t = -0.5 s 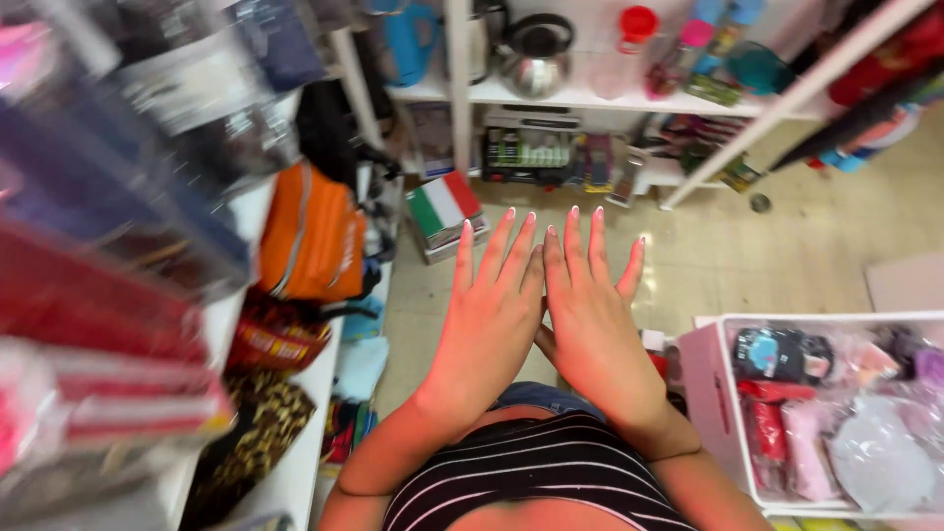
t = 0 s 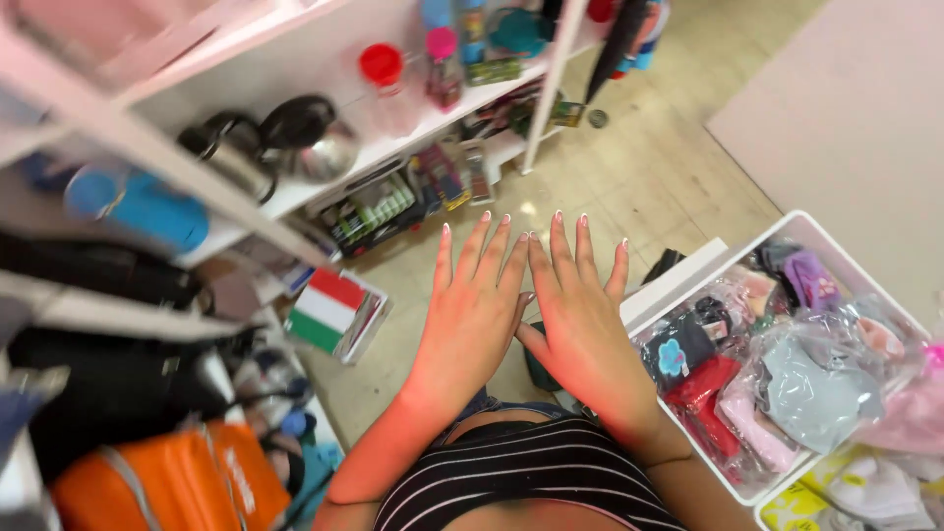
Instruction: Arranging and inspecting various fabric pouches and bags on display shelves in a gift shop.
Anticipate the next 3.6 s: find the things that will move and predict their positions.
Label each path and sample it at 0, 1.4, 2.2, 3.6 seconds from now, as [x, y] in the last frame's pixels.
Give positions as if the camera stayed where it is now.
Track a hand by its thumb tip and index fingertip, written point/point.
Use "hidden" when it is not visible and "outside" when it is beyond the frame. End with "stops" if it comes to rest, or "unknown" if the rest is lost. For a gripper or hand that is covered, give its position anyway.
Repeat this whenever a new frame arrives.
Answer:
left hand: [525, 288]/[525, 240] outside outside outside
right hand: [512, 319]/[530, 241] outside outside outside

